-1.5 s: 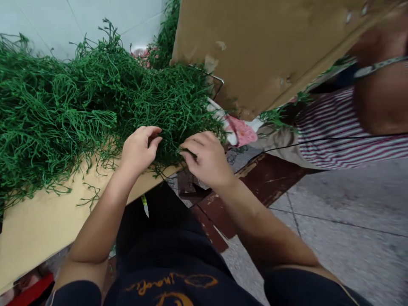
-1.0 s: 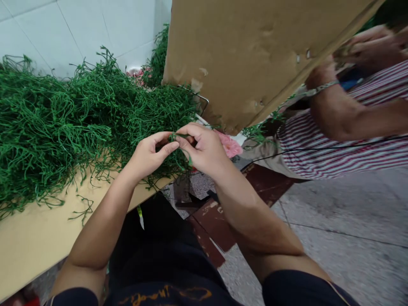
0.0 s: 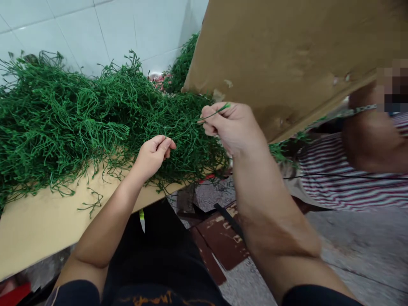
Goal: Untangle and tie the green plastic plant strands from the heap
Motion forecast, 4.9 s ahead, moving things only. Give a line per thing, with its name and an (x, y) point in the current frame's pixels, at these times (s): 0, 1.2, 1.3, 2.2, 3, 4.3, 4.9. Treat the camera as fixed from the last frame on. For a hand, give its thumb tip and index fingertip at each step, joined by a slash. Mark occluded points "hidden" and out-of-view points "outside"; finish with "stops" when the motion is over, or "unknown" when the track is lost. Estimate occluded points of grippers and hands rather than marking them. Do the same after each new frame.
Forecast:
green plastic plant strand: (203, 120) (176, 122) (170, 125) (160, 142) (139, 155) (146, 163) (160, 145)
left hand: (174, 138)/(175, 149) (171, 127)/(173, 134) (167, 131)/(167, 141) (147, 140)/(144, 154) (136, 149)/(133, 164) (142, 159)/(142, 172) (155, 143)/(161, 162)
right hand: (202, 106)/(206, 121) (176, 120)/(178, 115) (173, 123)/(176, 123) (164, 121)/(168, 115) (132, 159)/(142, 162) (147, 162)/(159, 174) (156, 136)/(171, 157)

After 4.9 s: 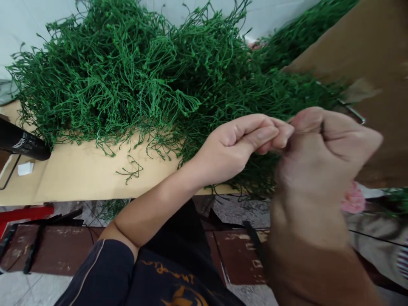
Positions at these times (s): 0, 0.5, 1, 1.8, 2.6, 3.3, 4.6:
green plastic plant sprig: hidden hidden hidden hidden (156, 143) (226, 117) hidden
small bunch of green plastic strands: hidden hidden hidden hidden hidden (144, 113) (64, 125)
forked green plastic sprig: (131, 171) (131, 171) (131, 171) (142, 166) hidden hidden hidden
left hand: (280, 119)/(275, 149) (280, 227)/(262, 224) unknown
right hand: (306, 105)/(285, 147) (295, 85)/(353, 70) (157, 158)/(151, 155) (151, 166)/(145, 163) (156, 132)/(153, 139) (247, 133)/(225, 139) (136, 185)/(134, 162)

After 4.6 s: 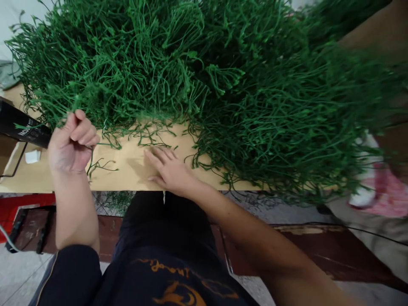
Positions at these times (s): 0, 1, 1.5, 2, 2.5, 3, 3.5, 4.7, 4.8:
small bunch of green plastic strands: (71, 109) (122, 125) (128, 128) (138, 136) (140, 126) (151, 123) (144, 125) (152, 111) (153, 112)
left hand: (74, 112)/(82, 119) (133, 117)/(135, 120) (132, 123)/(134, 124) (153, 135)/(154, 145) (143, 113)/(144, 122) (155, 103)/(154, 110) (146, 105)/(145, 105) (151, 89)/(149, 96) (152, 89)/(150, 95)
right hand: (147, 178)/(144, 153) (145, 142)/(159, 129) (195, 132)/(196, 135) (231, 88)/(230, 75) (163, 140)/(163, 135) (160, 137)/(165, 125) (158, 140)/(160, 148) (253, 105)/(259, 97) (219, 118)/(228, 109)

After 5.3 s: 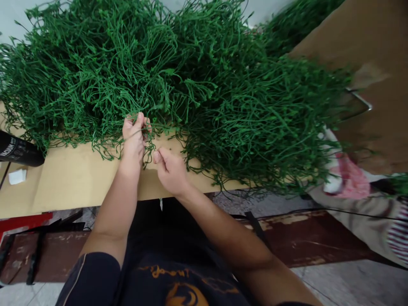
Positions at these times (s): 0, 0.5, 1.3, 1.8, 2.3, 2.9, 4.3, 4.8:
small bunch of green plastic strands: (144, 136) (133, 127) (124, 127) (139, 123) (134, 125) (139, 124) (169, 129) (170, 126)
left hand: (139, 108)/(136, 114) (134, 108)/(130, 115) (126, 108)/(121, 119) (148, 111)/(139, 118) (136, 109)/(129, 117) (146, 113)/(137, 119) (174, 127)/(159, 139) (176, 130)/(161, 143)
right hand: (156, 155)/(159, 166) (286, 89)/(305, 67) (145, 183)/(147, 193) (191, 123)/(194, 108) (155, 161)/(159, 173) (215, 114)/(214, 101) unknown

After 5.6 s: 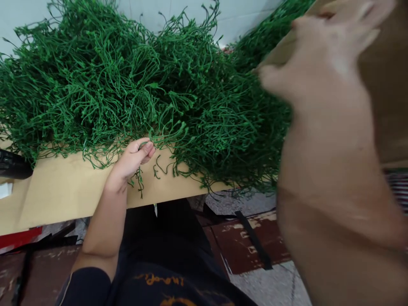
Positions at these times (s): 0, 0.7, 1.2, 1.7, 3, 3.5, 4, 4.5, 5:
small bunch of green plastic strands: (153, 140) (156, 141) (160, 141) (153, 145) (142, 143) (144, 145) (155, 142) (154, 139) (156, 144)
left hand: (159, 141)/(147, 151) (163, 140)/(153, 155) (164, 143)/(155, 155) (161, 143)/(150, 155) (144, 131)/(146, 142) (142, 124)/(142, 140) (152, 120)/(153, 134) (155, 122)/(151, 137) (160, 131)/(154, 146)
right hand: (232, 79)/(251, 45) (163, 130)/(169, 140) (159, 124)/(166, 131) (251, 66)/(267, 46) (158, 156)/(159, 166) (155, 160)/(159, 171) (165, 163)/(172, 177) (165, 142)/(161, 141) (156, 149)/(159, 153)

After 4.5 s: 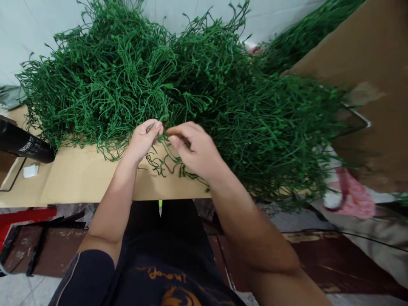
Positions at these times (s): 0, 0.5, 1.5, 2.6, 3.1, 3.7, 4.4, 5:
small bunch of green plastic strands: (162, 136) (164, 141) (119, 125) (106, 121) (95, 129) hidden hidden hidden
thin green plastic strand: hidden hidden hidden hidden hidden hidden (88, 153) (138, 165)
left hand: (165, 119)/(160, 134) (169, 128)/(162, 142) (127, 111)/(128, 124) (96, 95)/(103, 113) (89, 110)/(96, 116) (78, 214)/(86, 207) (87, 144)/(84, 148) (139, 160)/(143, 165)
right hand: (171, 139)/(169, 138) (163, 145)/(166, 149) (153, 178)/(158, 188) (182, 147)/(176, 151) unknown

